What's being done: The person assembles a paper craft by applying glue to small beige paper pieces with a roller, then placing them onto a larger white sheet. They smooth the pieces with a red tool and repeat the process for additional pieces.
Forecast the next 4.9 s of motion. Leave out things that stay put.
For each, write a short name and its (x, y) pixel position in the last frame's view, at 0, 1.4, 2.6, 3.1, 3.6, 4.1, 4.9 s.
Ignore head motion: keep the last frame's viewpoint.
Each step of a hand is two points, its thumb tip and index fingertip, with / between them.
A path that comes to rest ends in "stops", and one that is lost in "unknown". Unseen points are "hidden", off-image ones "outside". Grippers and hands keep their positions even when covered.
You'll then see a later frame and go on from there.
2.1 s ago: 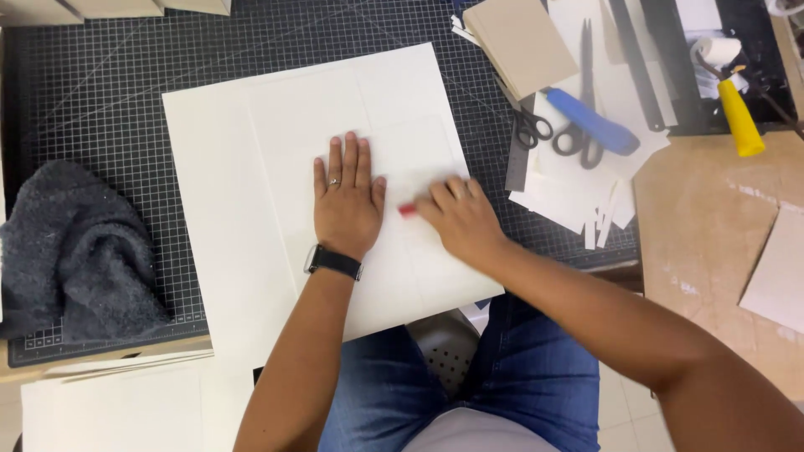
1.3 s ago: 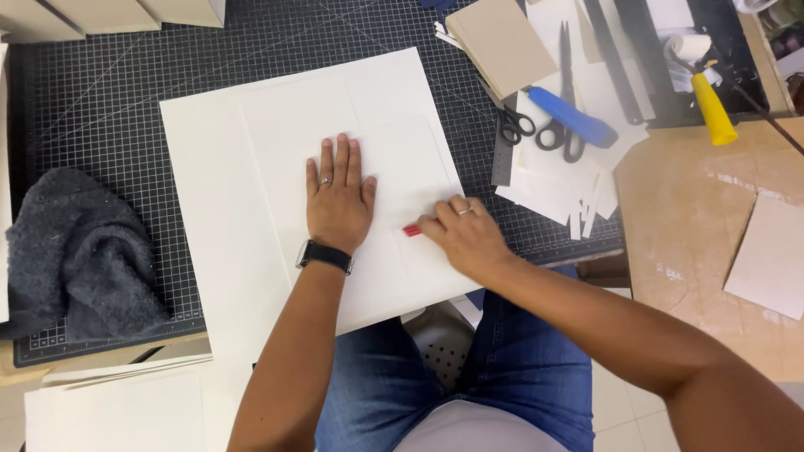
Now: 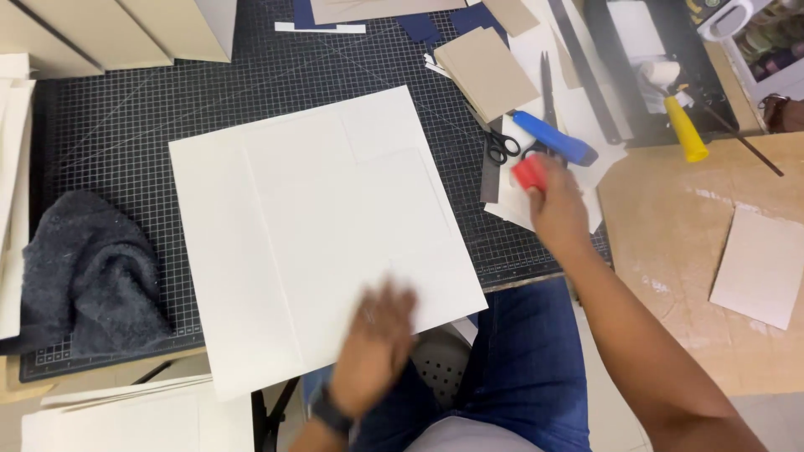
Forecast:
large white sheet with beige panels: (324, 236) (295, 207) (313, 194) (313, 194) (313, 194) (318, 198) (320, 201)
small beige cardboard piece: (760, 267) (760, 267) (782, 260) outside outside (605, 182) (398, 136)
left hand: (409, 330)/(417, 302) (352, 306)/(364, 262) (773, 263)/(735, 224) outside/(798, 200) outside (281, 211)/(263, 191) (280, 233)/(257, 207)
right hand: (530, 193)/(537, 161) (701, 284)/(710, 267) outside (764, 230)/outside outside (654, 188)/(594, 153) (366, 137)/(401, 125)

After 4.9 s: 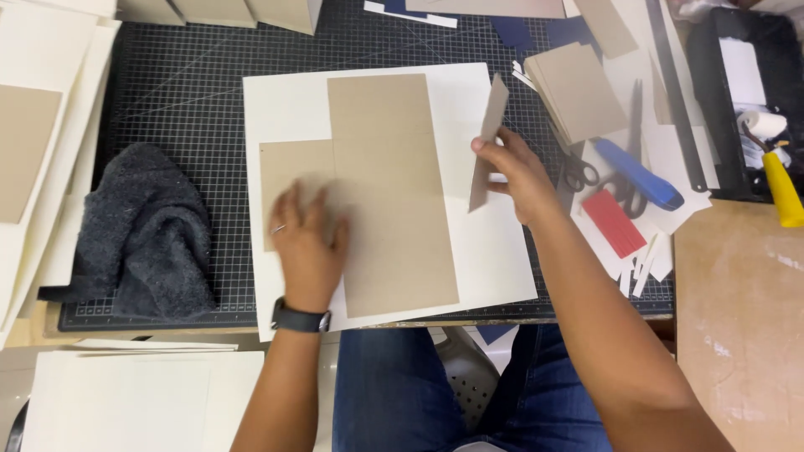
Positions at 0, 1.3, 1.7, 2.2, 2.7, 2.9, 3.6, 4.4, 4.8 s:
small beige cardboard piece: (487, 143) (476, 161) (473, 163) (474, 165) (472, 164) (473, 168) stops
left hand: (344, 222)/(328, 192) (424, 170)/(438, 155) (425, 168)/(439, 157) (431, 170)/(438, 152) (436, 170)/(438, 144) (438, 172)/(438, 144) (454, 187)/(439, 142) stops
right hand: (467, 141)/(491, 132) (442, 198)/(498, 155) (445, 204)/(495, 160) (443, 205)/(493, 162) (441, 202)/(493, 161) (442, 202)/(494, 161) (464, 226)/(483, 174) stops

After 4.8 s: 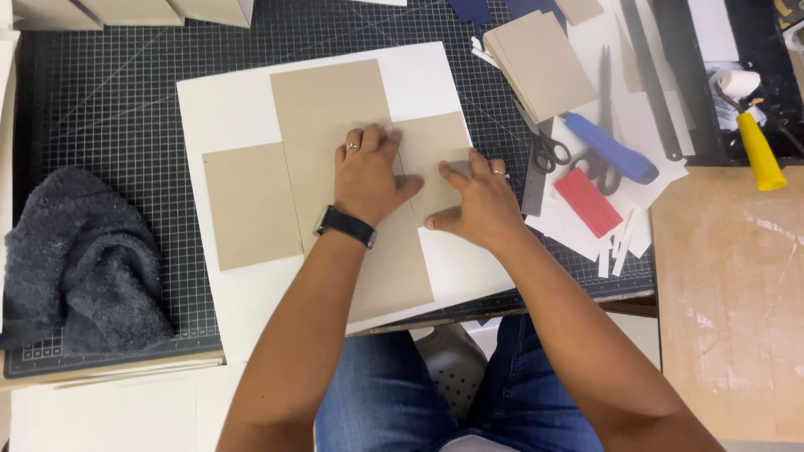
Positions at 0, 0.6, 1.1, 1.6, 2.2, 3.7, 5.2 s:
left hand: (419, 183)/(397, 136) (422, 215)/(395, 138) (418, 216)/(395, 139) (418, 215)/(403, 140) (419, 226)/(402, 142) (411, 283)/(420, 244) unknown
right hand: (433, 226)/(442, 169) (467, 188)/(471, 145) (475, 180)/(469, 149) (480, 204)/(468, 152) (479, 219)/(457, 142) (420, 134)/(390, 125) (576, 202)/(597, 180)

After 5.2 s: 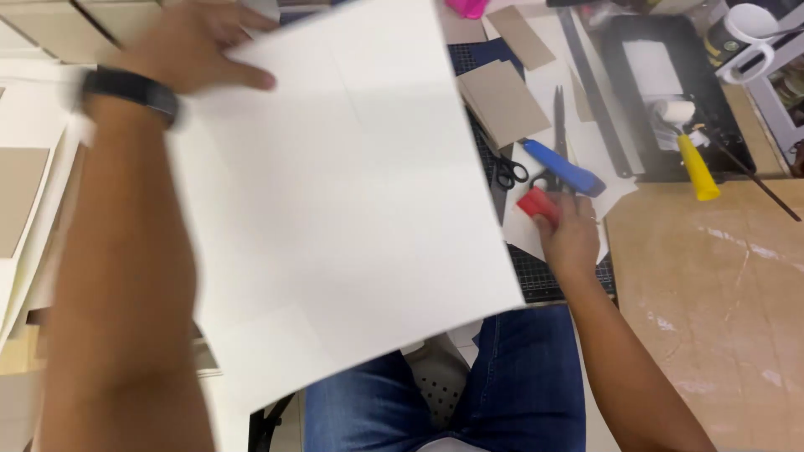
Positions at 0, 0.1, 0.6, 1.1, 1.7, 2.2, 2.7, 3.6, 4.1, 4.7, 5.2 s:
large white sheet with beige panels: hidden (319, 229) (327, 245) (321, 239) stops
red plastic squeegee: (539, 206) (540, 207) (371, 208) (389, 243) (392, 240) (375, 149) (441, 224) (405, 136) (412, 219) (371, 158) (357, 162)
right hand: (536, 221)/(552, 200) (537, 217)/(555, 198) (388, 204)/(381, 203) (401, 233)/(398, 234) (407, 235)/(404, 236) (391, 152)/(388, 150) (453, 226)/(454, 220) (406, 151)/(420, 144) (424, 213)/(417, 211) (384, 155)/(379, 149) (368, 162)/(365, 158)

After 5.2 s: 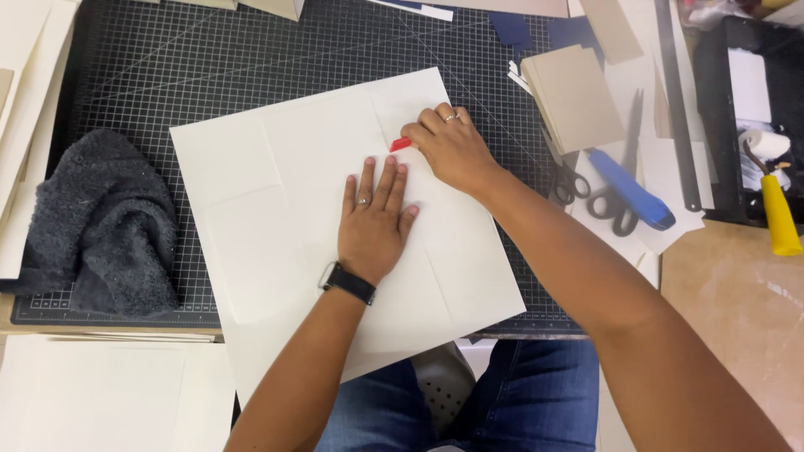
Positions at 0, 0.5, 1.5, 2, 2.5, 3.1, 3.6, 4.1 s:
red plastic squeegee: (401, 144) (395, 156) (437, 255) (483, 242) (436, 141) (417, 142) (391, 151) (391, 163)
left hand: (415, 210)/(401, 170) (400, 210)/(383, 174) (410, 242)/(394, 202) (411, 244)/(396, 203) (412, 244)/(396, 204) (409, 241)/(396, 201) (392, 223)/(385, 186) (388, 223)/(385, 186)
right hand: (413, 145)/(410, 140) (413, 154)/(407, 151) (455, 253)/(446, 249) (499, 240)/(491, 235) (452, 146)/(450, 144) (436, 149)/(430, 144) (409, 156)/(401, 152) (411, 165)/(403, 162)

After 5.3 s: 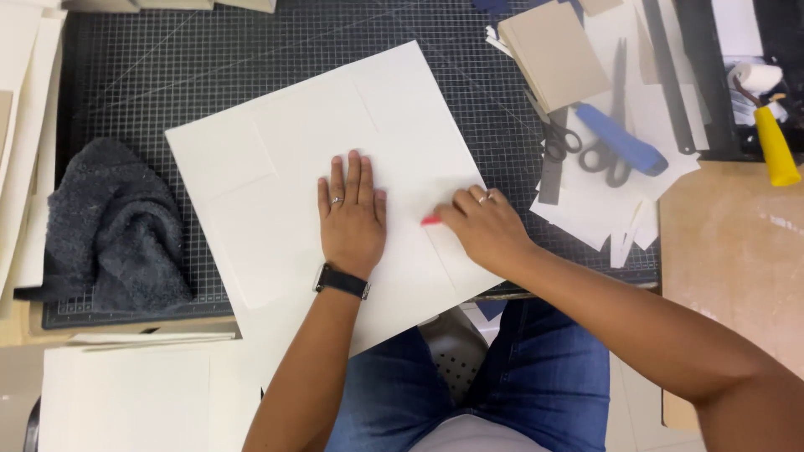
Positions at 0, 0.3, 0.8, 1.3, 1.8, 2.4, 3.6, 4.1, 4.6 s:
red plastic squeegee: (431, 221) (412, 217) (440, 148) (381, 167) (414, 111) (452, 167) (416, 210) (425, 220) (433, 226)
right hand: (452, 218)/(444, 213) (432, 230)/(432, 222) (446, 177)/(452, 172) (399, 177)/(405, 170) (417, 139)/(425, 123) (466, 165)/(465, 156) (426, 200)/(423, 196) (440, 212)/(432, 210) (453, 218)/(446, 216)

